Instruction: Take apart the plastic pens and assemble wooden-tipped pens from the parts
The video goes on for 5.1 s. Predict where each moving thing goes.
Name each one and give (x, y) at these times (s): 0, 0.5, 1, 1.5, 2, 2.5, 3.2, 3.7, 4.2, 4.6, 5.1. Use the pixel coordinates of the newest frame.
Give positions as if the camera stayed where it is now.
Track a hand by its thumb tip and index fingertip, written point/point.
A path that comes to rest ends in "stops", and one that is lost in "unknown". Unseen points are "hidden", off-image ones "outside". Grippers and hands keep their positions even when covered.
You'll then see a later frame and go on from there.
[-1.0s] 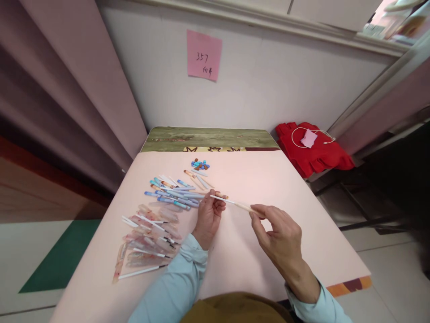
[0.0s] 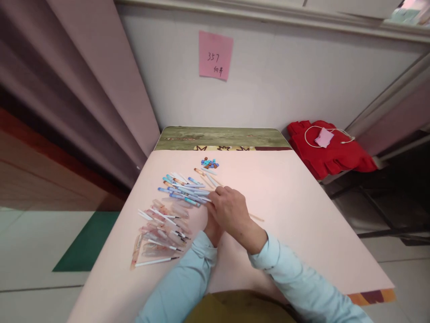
peach pen upper barrel with brown end: (227, 194) (222, 192) (230, 194) (232, 194) (231, 194) (225, 192) (224, 191) (229, 192) (237, 196) (238, 196) (218, 187)
peach tapered pen lower barrel: (256, 217) (256, 217) (256, 217) (256, 217) (253, 214) (251, 212) (269, 215) (264, 214) (256, 209) (258, 205) (234, 195)
white pen refill: (201, 197) (216, 197) (246, 202) (244, 200) (240, 200) (236, 199) (239, 199) (242, 202) hidden hidden hidden
right hand: (208, 201)/(209, 203) (225, 201)/(225, 201) (258, 209)/(256, 210) (252, 204)/(251, 206) (247, 203)/(247, 206) (260, 210)/(260, 204) (276, 222)/(272, 217) (270, 219)/(266, 214) (261, 214)/(260, 207) (263, 210)/(262, 208) (241, 198)/(240, 199)

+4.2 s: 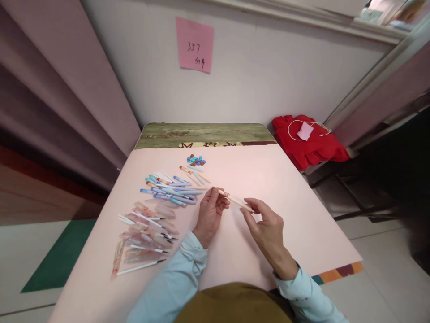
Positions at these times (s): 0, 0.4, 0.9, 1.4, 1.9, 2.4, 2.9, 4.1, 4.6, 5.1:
peach pen upper barrel with brown end: (223, 193) (224, 192) (203, 185) (203, 184) (204, 183) (204, 184) (205, 182) (206, 183) (208, 183) (208, 191)
peach tapered pen lower barrel: (241, 204) (244, 200) (220, 192) (220, 192) (220, 192) (223, 193) (221, 193) (222, 197) (219, 195) (220, 199)
left hand: (219, 190)/(222, 191) (222, 191)/(222, 192) (208, 186)/(207, 186) (212, 186)/(212, 185) (214, 188)/(215, 186) (214, 187)/(213, 186) (215, 189)/(216, 187) (214, 188)/(213, 187) (213, 186)/(214, 183) (201, 184)/(201, 182)
right hand: (246, 208)/(246, 202) (248, 204)/(248, 202) (227, 194)/(226, 196) (228, 192)/(224, 198) (228, 192)/(228, 197) (224, 199)/(227, 194) (230, 195)/(225, 204) (224, 201)/(222, 198) (223, 201)/(219, 203) (224, 202)/(224, 203)

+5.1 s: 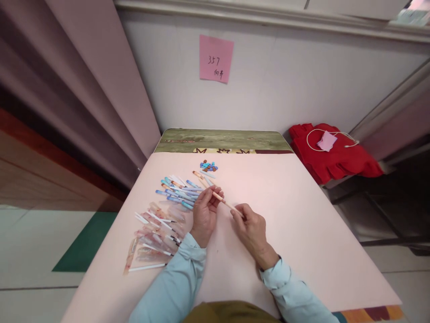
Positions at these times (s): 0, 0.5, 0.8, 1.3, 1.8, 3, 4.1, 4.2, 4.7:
peach pen upper barrel with brown end: (219, 197) (218, 197) (221, 193) (222, 188) (223, 189) (222, 188) (217, 195) (214, 199) (216, 212)
peach tapered pen lower barrel: (231, 207) (231, 209) (232, 206) (231, 203) (232, 206) (229, 203) (222, 217) (220, 225) (214, 231)
left hand: (212, 190)/(213, 188) (211, 189)/(212, 187) (214, 189)/(216, 185) (228, 196)/(227, 196) (228, 197)/(230, 199) (227, 195)/(228, 199) (217, 194)/(219, 189) (215, 201)/(218, 194) (214, 209)/(224, 210)
right hand: (234, 211)/(235, 212) (241, 207)/(233, 209) (234, 211)/(233, 214) (235, 209)/(231, 214) (234, 212)/(228, 217) (235, 205)/(225, 215) (230, 213)/(227, 224) (235, 200)/(233, 208) (218, 169)/(216, 170)

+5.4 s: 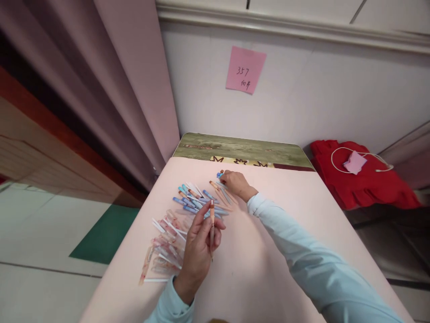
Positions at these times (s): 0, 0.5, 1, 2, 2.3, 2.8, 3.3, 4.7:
peach pen upper barrel with brown end: (212, 213) (228, 224) (276, 242) (293, 262) (291, 264) (265, 237) (265, 227) (311, 189)
peach tapered pen lower barrel: (212, 240) hidden hidden (281, 291) (281, 293) (270, 274) (269, 251) (316, 201)
small brown pen topper: hidden (241, 196) (299, 235) (316, 256) (311, 257) (267, 217) (264, 211) (310, 181)
left hand: (211, 217)/(210, 202) (226, 226)/(226, 218) (271, 243)/(267, 233) (282, 252)/(284, 254) (280, 252)/(283, 256) (262, 233)/(261, 224) (264, 226)/(261, 220) (266, 241)/(269, 241)
right hand: (225, 182)/(223, 184) (242, 195)/(236, 193) (287, 225)/(279, 218) (297, 242)/(284, 232) (294, 242)/(281, 233) (287, 230)/(280, 228) (264, 253)/(263, 248) (317, 198)/(318, 199)

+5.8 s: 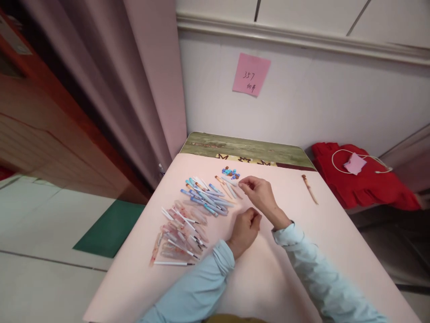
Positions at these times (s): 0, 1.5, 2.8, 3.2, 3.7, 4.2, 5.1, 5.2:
peach pen upper barrel with brown end: (220, 180) (253, 201) (254, 203) (252, 202) (256, 200) (256, 200) (246, 202) (246, 203)
left hand: (260, 217)/(260, 223) (247, 197)/(248, 195) (250, 198)/(252, 198) (249, 197)/(251, 198) (247, 195)/(251, 198) (250, 197)/(250, 199) (242, 198)/(247, 199) (244, 199)/(249, 200)
right hand: (241, 184)/(240, 187) (259, 203)/(256, 202) (263, 200)/(263, 205) (270, 198)/(266, 197) (267, 199)/(267, 197) (266, 200)/(266, 198) (259, 206)/(258, 202) (260, 206)/(258, 203)

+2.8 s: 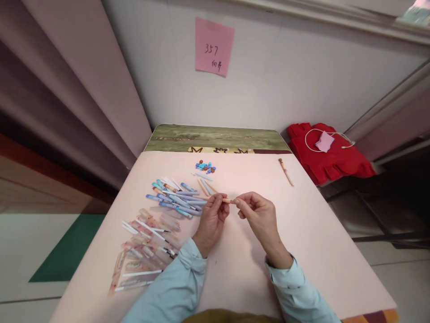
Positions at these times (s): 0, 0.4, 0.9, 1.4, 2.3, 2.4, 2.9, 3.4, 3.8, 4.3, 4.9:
peach pen upper barrel with brown end: (228, 201) (228, 199) (231, 198) (231, 198) (222, 200) (222, 202) (234, 215) (230, 230) (229, 226) (229, 226) (223, 200)
left hand: (223, 197)/(226, 197) (222, 196)/(225, 197) (219, 195)/(225, 196) (223, 197)/(224, 198) (217, 197)/(221, 198) (218, 198)/(222, 199) (229, 208)/(234, 215) (220, 220)/(231, 228) (219, 217)/(231, 225) (219, 217)/(230, 226) (217, 197)/(220, 199)
right hand: (235, 200)/(237, 203) (243, 196)/(239, 194) (240, 196)/(240, 193) (239, 199)/(240, 195) (232, 206)/(230, 202) (233, 206)/(230, 203) (215, 178)/(214, 178) (172, 174)/(171, 174) (178, 176)/(178, 178) (169, 182)/(172, 184) (221, 185)/(225, 186)

